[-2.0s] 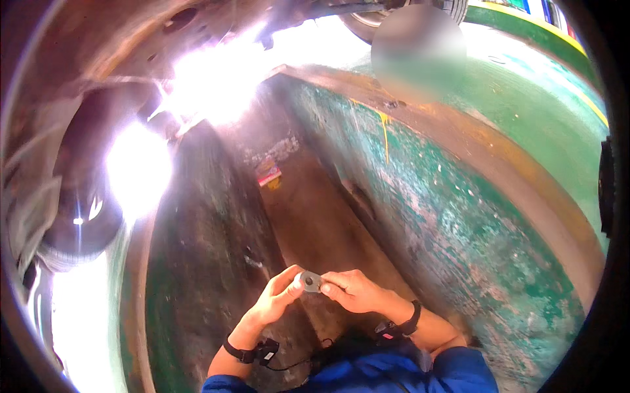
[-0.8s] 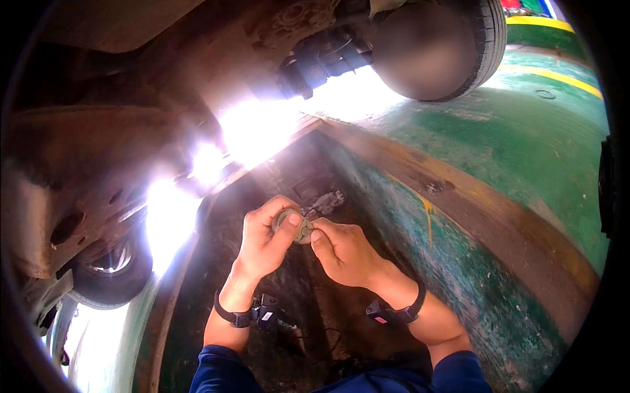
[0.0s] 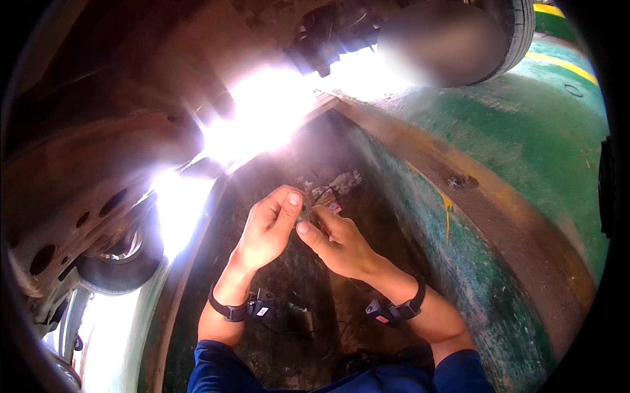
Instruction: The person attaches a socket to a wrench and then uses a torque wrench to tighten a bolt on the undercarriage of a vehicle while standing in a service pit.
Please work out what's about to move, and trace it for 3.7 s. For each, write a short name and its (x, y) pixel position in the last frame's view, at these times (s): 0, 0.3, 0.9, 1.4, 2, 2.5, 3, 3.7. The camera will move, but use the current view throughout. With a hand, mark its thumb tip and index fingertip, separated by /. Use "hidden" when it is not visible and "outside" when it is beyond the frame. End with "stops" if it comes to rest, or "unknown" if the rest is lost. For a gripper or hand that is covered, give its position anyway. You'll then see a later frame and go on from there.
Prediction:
ratchet wrench with black grip: (305, 216) (314, 239) (297, 244) (249, 168) (238, 141) (247, 139) (254, 131) (262, 125)
short metal socket: (299, 211) (294, 229) (272, 194) hidden hidden hidden hidden hidden
left hand: (297, 198)/(304, 204) (302, 226)/(299, 217) (292, 201)/(274, 172) (248, 187)/(235, 171) (232, 167)/(215, 155) (231, 166)/(212, 159) (247, 151)/(233, 142) (252, 149)/(243, 147)
right hand: (302, 225)/(308, 228) (300, 253)/(303, 235) (276, 197)/(283, 190) (280, 110)/(277, 110) (272, 89)/(269, 91) (268, 92)/(268, 92) (267, 93)/(268, 91) (272, 87)/(274, 91)

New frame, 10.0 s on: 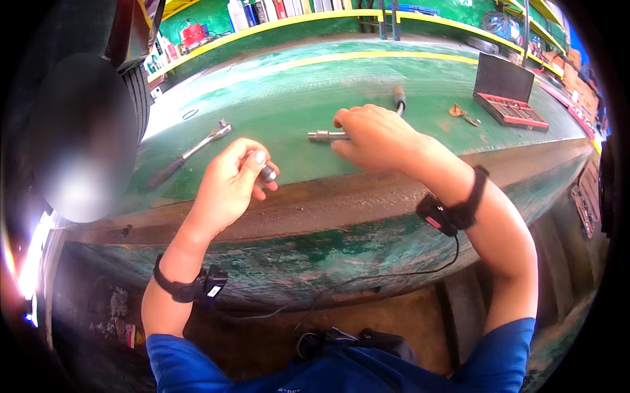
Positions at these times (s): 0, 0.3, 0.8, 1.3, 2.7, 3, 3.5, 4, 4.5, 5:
short metal socket: (267, 174) (254, 168) (263, 165) stops
chrome extension bar with socket: (335, 136) (329, 117) (379, 90) (365, 100) (461, 293) (511, 306) (526, 290) (538, 230) (551, 227) (570, 237)
large chrome ratchet wrench: (400, 102) (402, 104) (388, 130) (361, 137) (388, 137) stops
left hand: (262, 150)/(268, 161) (257, 150)/(260, 149) (269, 127)/(267, 129) (368, 139)/(355, 133) (473, 276)/(473, 289) (511, 311)/(514, 307) (528, 304)/(518, 307) (543, 239)/(535, 245) (554, 236)/(550, 241) (572, 249)/(565, 251)
right hand: (338, 142)/(345, 127) (330, 122)/(338, 116) (367, 65)/(368, 74) (352, 73)/(352, 81) (452, 298)/(447, 291) (505, 312)/(505, 304) (557, 299)/(564, 289) unknown

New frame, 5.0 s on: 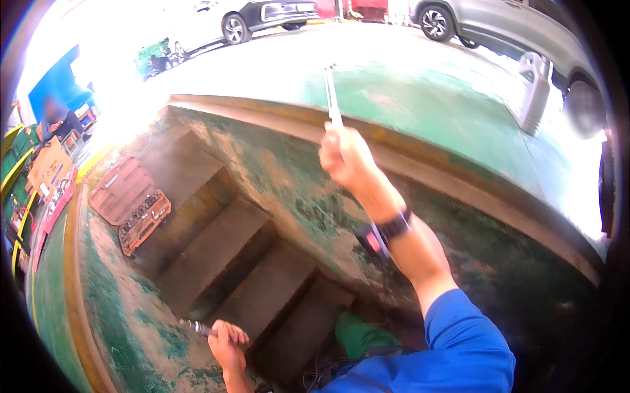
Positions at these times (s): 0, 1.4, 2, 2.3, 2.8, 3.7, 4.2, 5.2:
chrome extension bar with socket: (204, 330) (544, 274) (572, 315) hidden hidden hidden hidden hidden
long chrome wrench bar: (334, 103) (516, 360) hidden hidden hidden hidden hidden hidden
left hand: (218, 320)/(228, 335) (540, 295)/(527, 290) (567, 317)/(558, 325) unknown
right hand: (327, 127)/(335, 138) outside unknown

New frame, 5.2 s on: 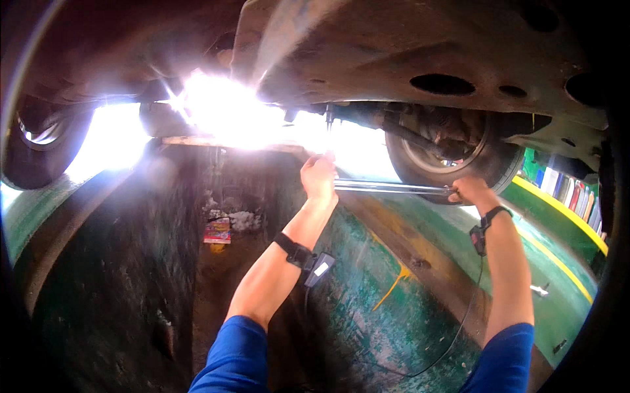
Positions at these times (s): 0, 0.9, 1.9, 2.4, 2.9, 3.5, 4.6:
chrome extension bar with socket: (329, 133) (338, 135) hidden hidden (344, 134) (210, 130) (329, 132)
long chrome wrench bar: (394, 188) (441, 193) (374, 188) (391, 201) (424, 227) (147, 191) (254, 181)
left hand: (327, 144)/(331, 156) (339, 142)/(345, 154) (354, 149)/(357, 157) (349, 149)/(344, 162) (360, 144)/(354, 165) (87, 166)/(125, 139) (177, 168)/(174, 177)
right hand: (452, 197)/(456, 191) (546, 213)/(568, 209) (574, 254)/(580, 264) unknown

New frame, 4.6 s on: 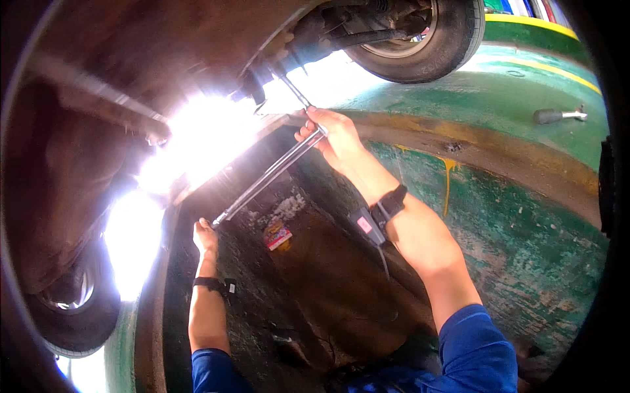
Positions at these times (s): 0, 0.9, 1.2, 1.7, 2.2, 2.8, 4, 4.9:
chrome extension bar with socket: (293, 90) (304, 102) (300, 95) (300, 93) (325, 83) (442, 115) (388, 280) (404, 281)
long chrome wrench bar: (268, 178) (262, 189) (267, 192) (275, 188) (299, 195) (464, 225) (443, 268) (444, 280)
left hand: (202, 217)/(206, 225) (193, 249)/(192, 239) (202, 249)/(200, 239) (212, 251)/(209, 239) (242, 261)/(238, 244) (325, 226)/(309, 197) (368, 282)/(352, 276) (393, 279)/(381, 272)
right hand: (312, 109)/(305, 113) (316, 109)/(308, 124) (316, 109)/(309, 120) (317, 109)/(311, 118) (347, 103)/(340, 111) (470, 139)/(463, 135) (419, 280)/(414, 269) (423, 288)/(425, 279)

